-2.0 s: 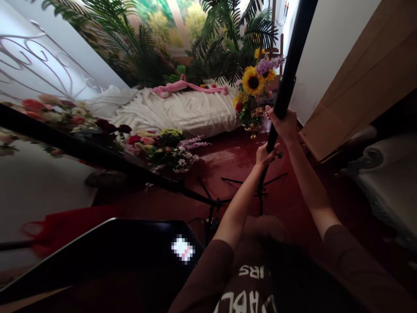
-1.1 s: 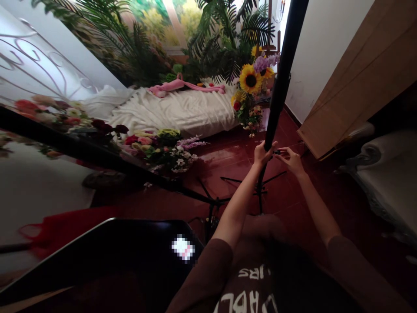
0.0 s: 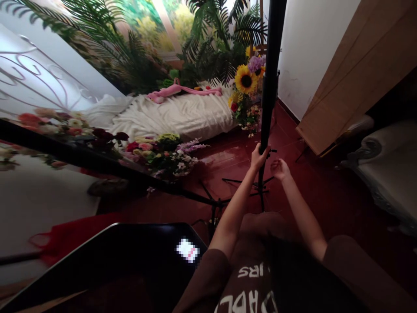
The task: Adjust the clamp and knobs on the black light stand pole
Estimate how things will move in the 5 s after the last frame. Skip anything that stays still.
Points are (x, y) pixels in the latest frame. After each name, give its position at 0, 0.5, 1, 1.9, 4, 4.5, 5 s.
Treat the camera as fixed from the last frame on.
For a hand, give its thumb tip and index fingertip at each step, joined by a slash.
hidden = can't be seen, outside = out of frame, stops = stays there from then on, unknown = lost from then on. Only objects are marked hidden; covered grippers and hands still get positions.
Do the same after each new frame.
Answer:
black light stand: (267, 120) (268, 144) stops
black light stand: (121, 170) (121, 170) (100, 163) (107, 157) (104, 158) (114, 162) (126, 164)
left hand: (269, 147)/(267, 147) (196, 196)/(204, 196) (149, 171)/(147, 175) (147, 170)/(152, 181) unknown
right hand: (275, 161)/(278, 160) (271, 193)/(273, 190) (238, 194)/(241, 192) (170, 181)/(182, 184) (124, 188)/(127, 170) (157, 186)/(154, 183) (171, 190)/(168, 182)

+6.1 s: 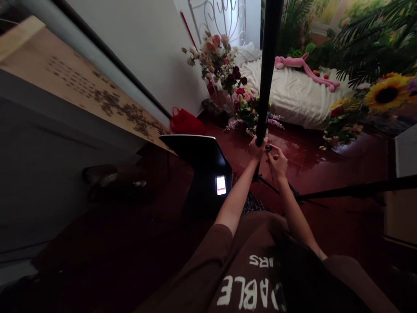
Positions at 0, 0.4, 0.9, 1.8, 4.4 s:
black light stand: (368, 189) (368, 189) (368, 189) (368, 189) (413, 163)
left hand: (266, 137)/(264, 136) (266, 137)/(264, 136) (266, 137)/(264, 138) (339, 182)/(337, 177) (381, 187)/(381, 171)
right hand: (267, 151)/(271, 145) (267, 149)/(269, 147) (268, 146)/(267, 151) (344, 204)/(338, 206) unknown

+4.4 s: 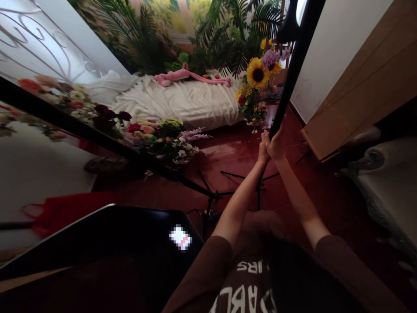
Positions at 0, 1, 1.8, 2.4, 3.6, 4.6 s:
black light stand: (280, 113) (278, 119) (277, 120) (277, 120) (277, 123) (263, 144)
left hand: (276, 140)/(270, 129) (279, 140)/(275, 138) (278, 140)/(275, 138) (278, 140)/(275, 139) (275, 149)/(271, 145) (164, 159)/(169, 166)

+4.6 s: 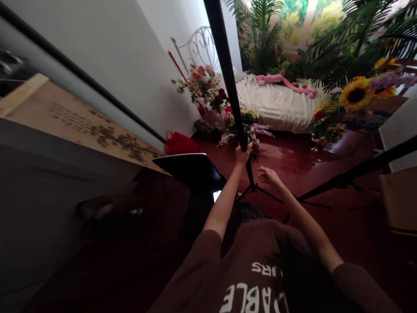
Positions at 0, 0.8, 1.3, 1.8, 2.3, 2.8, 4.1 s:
left hand: (251, 143)/(250, 149) (251, 143)/(249, 148) (250, 142)/(249, 142) (250, 143)/(247, 141) stops
right hand: (261, 166)/(259, 170) (250, 156)/(255, 158) (242, 148)/(244, 143) (234, 132)/(238, 132) (228, 118)/(232, 117) (251, 157)/(253, 156) (251, 155)/(253, 157)

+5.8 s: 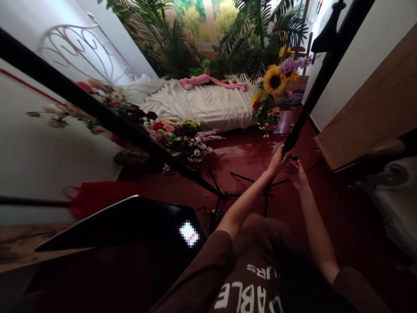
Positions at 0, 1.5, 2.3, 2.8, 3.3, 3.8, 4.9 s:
black light stand: (302, 120) (304, 120) (304, 122) (301, 126) (302, 124) (301, 126) (300, 129)
right hand: (298, 160)/(289, 163) (289, 150)/(292, 143) (303, 119)/(315, 103) (296, 164)/(296, 157) (298, 157)/(297, 159) (295, 155)/(295, 158) (298, 160)/(292, 164)

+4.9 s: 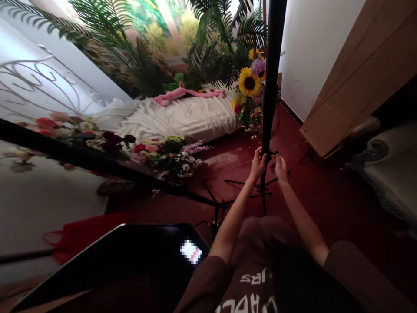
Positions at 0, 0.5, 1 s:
black light stand: (268, 123) (262, 136) (262, 136)
black light stand: (127, 174) (127, 174) (117, 166)
left hand: (265, 155)/(264, 150) (172, 203)/(176, 200) (155, 185)/(165, 180)
right hand: (277, 153)/(274, 158) (244, 189)/(246, 190) (193, 196)/(195, 201)

